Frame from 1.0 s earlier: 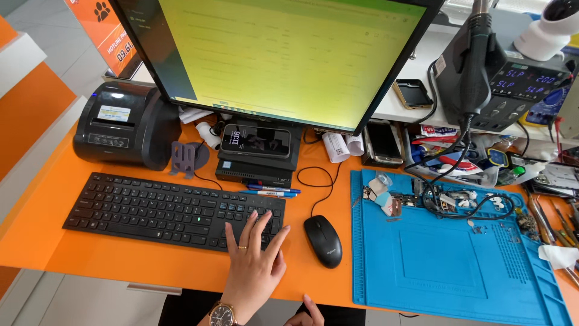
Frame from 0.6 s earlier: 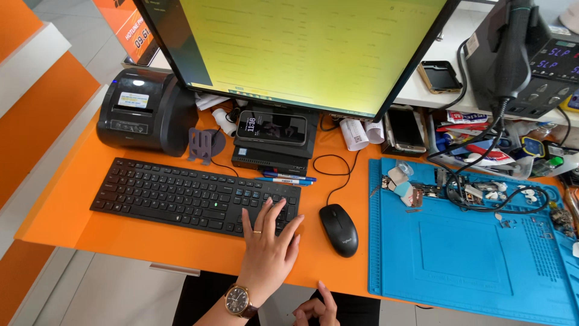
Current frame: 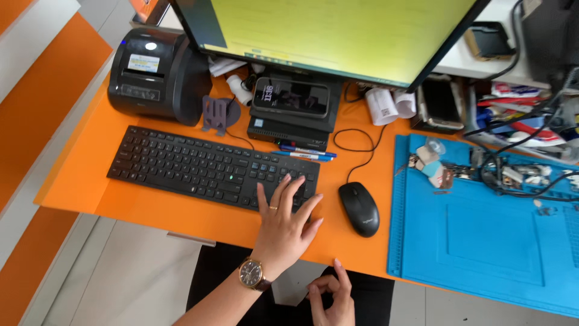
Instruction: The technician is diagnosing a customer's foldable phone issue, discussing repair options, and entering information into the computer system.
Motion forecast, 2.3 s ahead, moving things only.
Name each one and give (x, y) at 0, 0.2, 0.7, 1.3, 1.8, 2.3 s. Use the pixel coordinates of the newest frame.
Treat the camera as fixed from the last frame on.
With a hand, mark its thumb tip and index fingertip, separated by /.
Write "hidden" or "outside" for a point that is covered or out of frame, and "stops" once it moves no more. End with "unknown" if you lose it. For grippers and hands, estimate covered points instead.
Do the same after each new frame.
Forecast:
left hand: (320, 221)/(320, 202) (317, 215)/(326, 202) (319, 217)/(326, 205) (134, 202)/(229, 219) (263, 272)/(302, 268) (307, 223)/(332, 264)
right hand: (314, 291)/(338, 262) (322, 291)/(357, 265) unknown

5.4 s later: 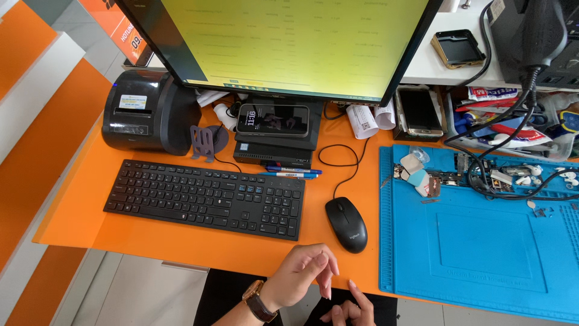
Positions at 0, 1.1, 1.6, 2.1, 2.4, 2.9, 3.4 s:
left hand: (327, 260)/(335, 278) (336, 261)/(328, 284) (336, 267)/(348, 279) (333, 271)/(345, 281) (332, 270)/(345, 278) (335, 274)/(347, 278) (338, 271)/(351, 275)
right hand: (337, 309)/(352, 287) (322, 310)/(338, 280) (315, 312)/(342, 276) (324, 308)/(346, 282) (325, 311)/(347, 282) (333, 315)/(364, 279) (328, 310)/(357, 278)

